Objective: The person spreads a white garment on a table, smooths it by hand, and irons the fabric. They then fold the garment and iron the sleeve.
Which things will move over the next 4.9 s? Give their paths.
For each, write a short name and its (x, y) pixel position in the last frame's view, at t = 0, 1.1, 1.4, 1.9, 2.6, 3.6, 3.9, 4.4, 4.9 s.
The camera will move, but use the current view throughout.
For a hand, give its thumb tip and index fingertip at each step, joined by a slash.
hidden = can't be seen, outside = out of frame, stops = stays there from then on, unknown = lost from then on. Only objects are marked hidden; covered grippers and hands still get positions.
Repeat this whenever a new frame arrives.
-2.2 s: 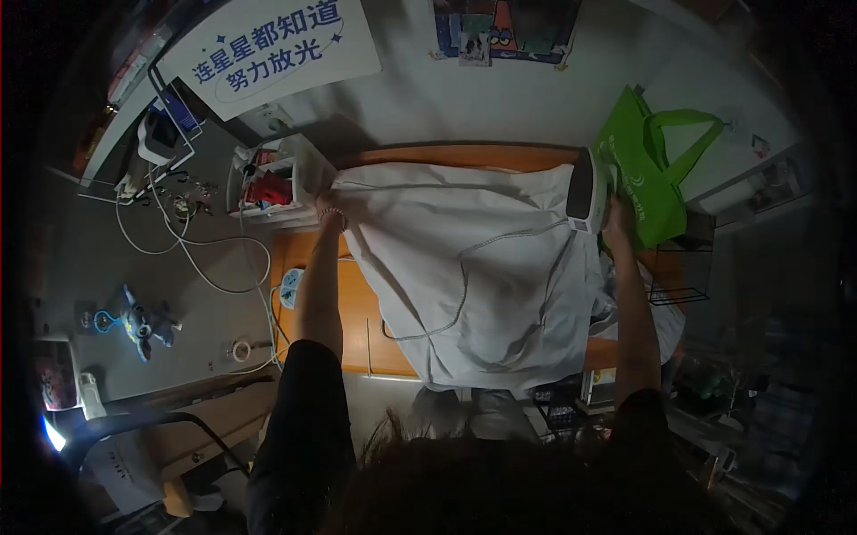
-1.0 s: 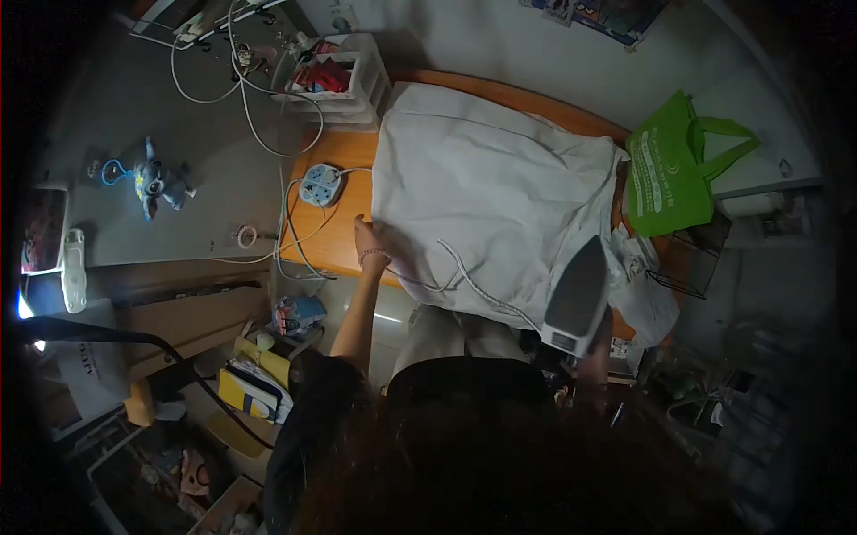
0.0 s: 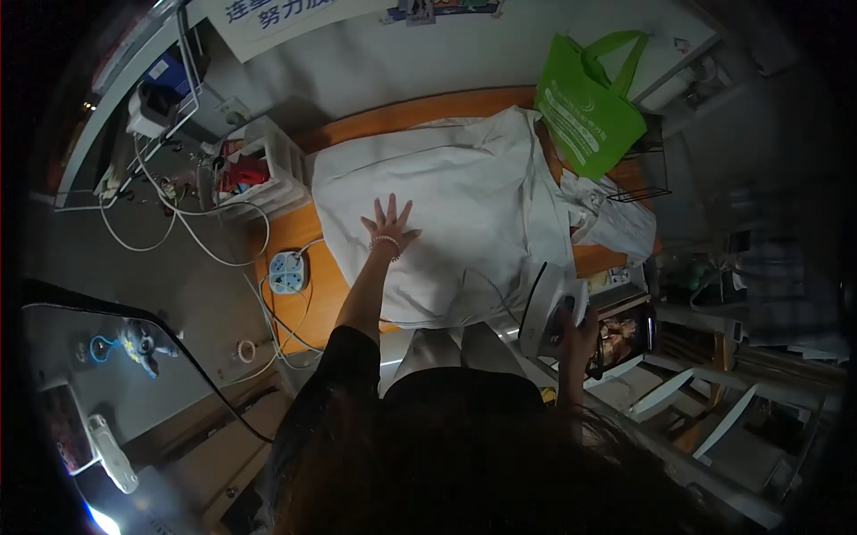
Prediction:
white coat with blue logo: (442, 214) (459, 194) (461, 201) (450, 190) (446, 191) (466, 170) (461, 167) (452, 144) (455, 149)
white corded electric iron: (552, 310) (624, 384) (608, 387) (614, 373) (637, 318) (653, 332) (654, 331) (647, 333) (640, 335)
left hand: (417, 234)/(410, 202) (444, 199)/(454, 171) (454, 237)/(462, 213) (419, 213)/(429, 193) (417, 264)/(414, 257) (483, 249)/(472, 225) (486, 259)/(475, 235) (469, 202)/(475, 166) (495, 204)/(494, 185)
right hand: (567, 308)/(573, 306) (636, 395)/(647, 385) (623, 399)/(630, 391) (628, 384)/(633, 375) (656, 332)/(652, 325) (672, 341)/(659, 350) (673, 340)/(660, 351) (667, 338)/(658, 339) (658, 339)/(651, 339)

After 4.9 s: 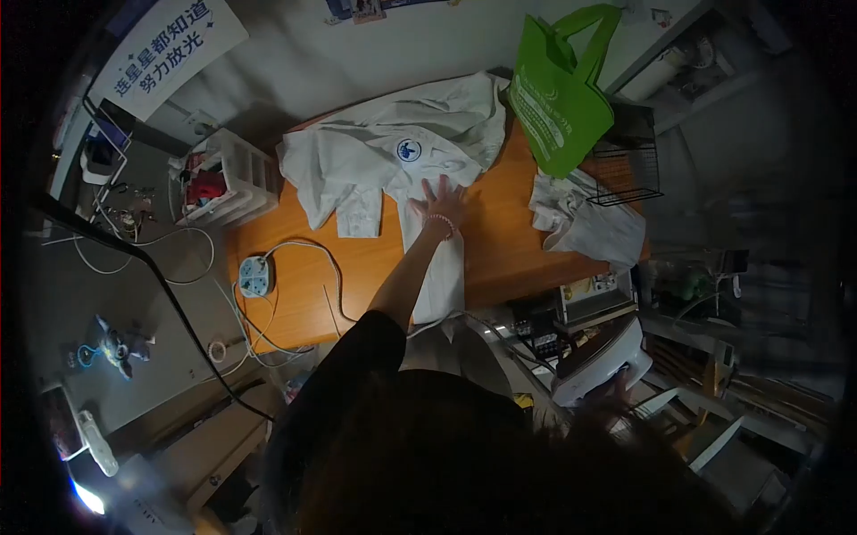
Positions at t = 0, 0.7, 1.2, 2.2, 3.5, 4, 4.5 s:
white coat with blue logo: (406, 151) (406, 151) (403, 157) (388, 176) stops
white corded electric iron: (603, 364) (596, 363) (593, 361) (514, 240) (450, 296) (424, 251) (428, 253)
left hand: (458, 207)/(457, 185) (465, 222)/(460, 194) (446, 249)/(431, 222) (420, 374)/(419, 374) (421, 302)/(408, 285) (405, 280)/(397, 267) (458, 303)/(448, 283)
right hand: (622, 371)/(615, 368) (610, 372)/(606, 366) (601, 368)/(618, 358) (529, 227)/(524, 222) (472, 298)/(477, 280) (429, 253)/(427, 234) (435, 260)/(430, 236)

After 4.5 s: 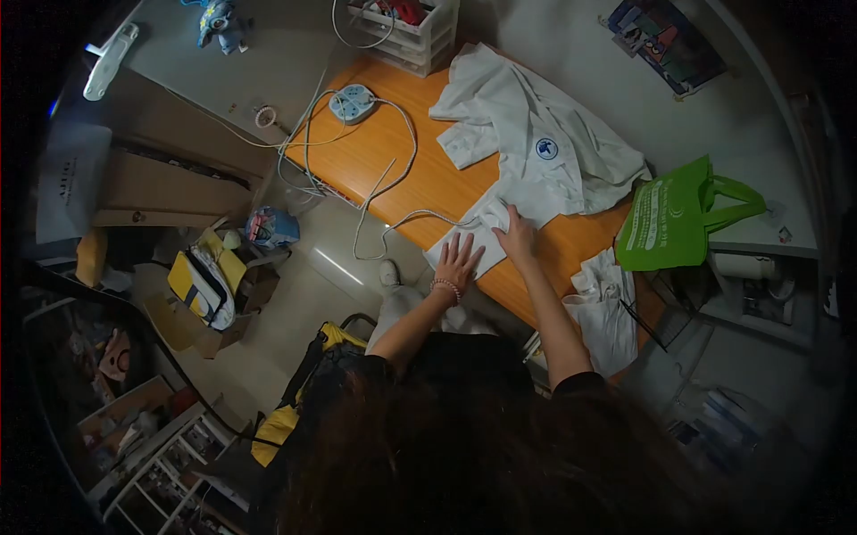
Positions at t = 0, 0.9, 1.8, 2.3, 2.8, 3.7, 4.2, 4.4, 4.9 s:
white corded electric iron: (495, 218) (503, 232) (517, 226) (520, 224) (548, 210) (536, 254) (555, 227) (555, 228) (573, 229)
left hand: (476, 273)/(485, 251) (478, 283)/(488, 262) (479, 255)/(483, 256) (468, 258)/(460, 254) (492, 200)/(493, 196) (503, 198)/(501, 197) (510, 196)/(505, 196) (505, 193)/(502, 194) (496, 189)/(492, 189)
right hand: (495, 228)/(509, 209) (506, 241)/(513, 220) (515, 227)/(528, 213) (519, 227)/(532, 214) (548, 211)/(561, 207) (552, 247)/(548, 241) (567, 222)/(559, 219) (567, 223)/(560, 219) (587, 224)/(583, 219)

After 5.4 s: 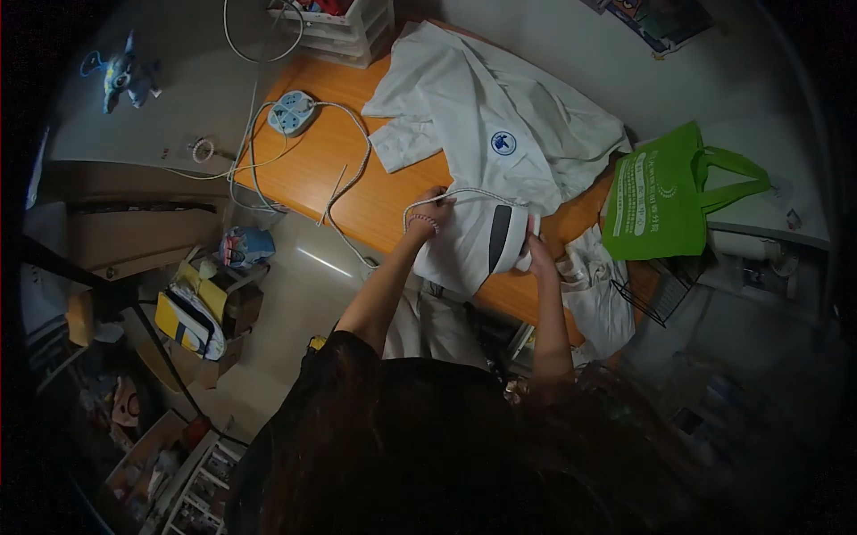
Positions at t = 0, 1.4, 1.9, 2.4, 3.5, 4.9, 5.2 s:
white corded electric iron: (512, 238) (521, 246) (523, 248) (487, 288) (499, 287) (483, 294) (480, 294)
left hand: (450, 200)/(446, 195) (425, 253)/(420, 254) (420, 255)/(421, 252) (427, 264)/(420, 261) (436, 271)/(429, 271) (422, 270)/(411, 265) (419, 273)/(415, 273)
right hand: (525, 230)/(520, 228) (532, 239)/(529, 230) (534, 240)/(532, 238) (501, 283)/(498, 277) (512, 277)/(507, 275) (496, 284)/(493, 278) (494, 285)/(490, 278)

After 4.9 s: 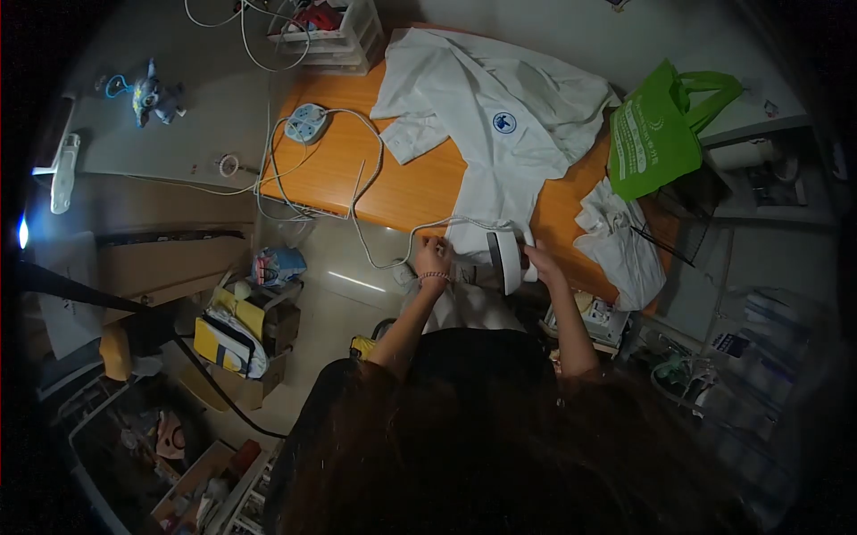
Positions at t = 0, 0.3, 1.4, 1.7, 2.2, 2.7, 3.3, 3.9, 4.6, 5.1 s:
white corded electric iron: (510, 259) (508, 260) (495, 207) (491, 206) (499, 198) (500, 204) (501, 205) (495, 208) (502, 200) (493, 222)
left hand: (449, 244)/(438, 241) (447, 248)/(443, 249) (478, 244)/(467, 210) (480, 252)/(467, 217) (491, 262)/(497, 242) (487, 201)/(489, 192) (488, 199)/(484, 198) (491, 279)/(507, 249) (486, 273)/(499, 255) (468, 206)/(484, 187)
right hand: (521, 248)/(517, 243) (519, 248)/(514, 244) (496, 206)/(506, 189) (486, 209)/(499, 191) (500, 216)/(499, 185) (507, 213)/(510, 196) (507, 213)/(513, 197) (495, 219)/(503, 200) (502, 215)/(509, 194) (493, 238)/(499, 216)

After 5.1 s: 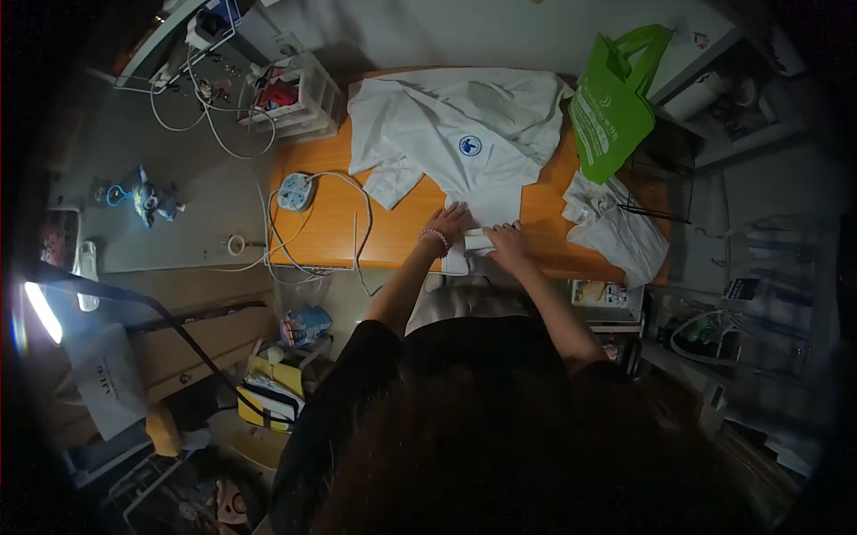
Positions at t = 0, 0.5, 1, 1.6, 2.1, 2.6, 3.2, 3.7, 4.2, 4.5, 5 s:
white corded electric iron: (482, 241) (486, 208) (482, 222) (487, 208) (486, 206) (484, 240) (487, 223) (488, 193) (482, 237) (486, 194) (484, 224)
left hand: (458, 231)/(467, 210) (444, 251)/(448, 212) (444, 250)/(447, 211) (445, 249)/(447, 210) (445, 250)/(447, 209) (445, 248)/(447, 210) (442, 236)/(447, 211) (443, 245)/(446, 210) (442, 244)/(446, 209) (444, 247)/(446, 208) (437, 236)/(436, 211)
right hand: (487, 255)/(486, 234) (487, 223)/(490, 199) (485, 237)/(489, 213) (488, 224)/(495, 199) (488, 224)/(495, 200) (487, 253)/(493, 229) (488, 238)/(498, 214) (491, 215)/(499, 189) (485, 250)/(491, 225) (489, 209)/(496, 184) (487, 240)/(493, 216)

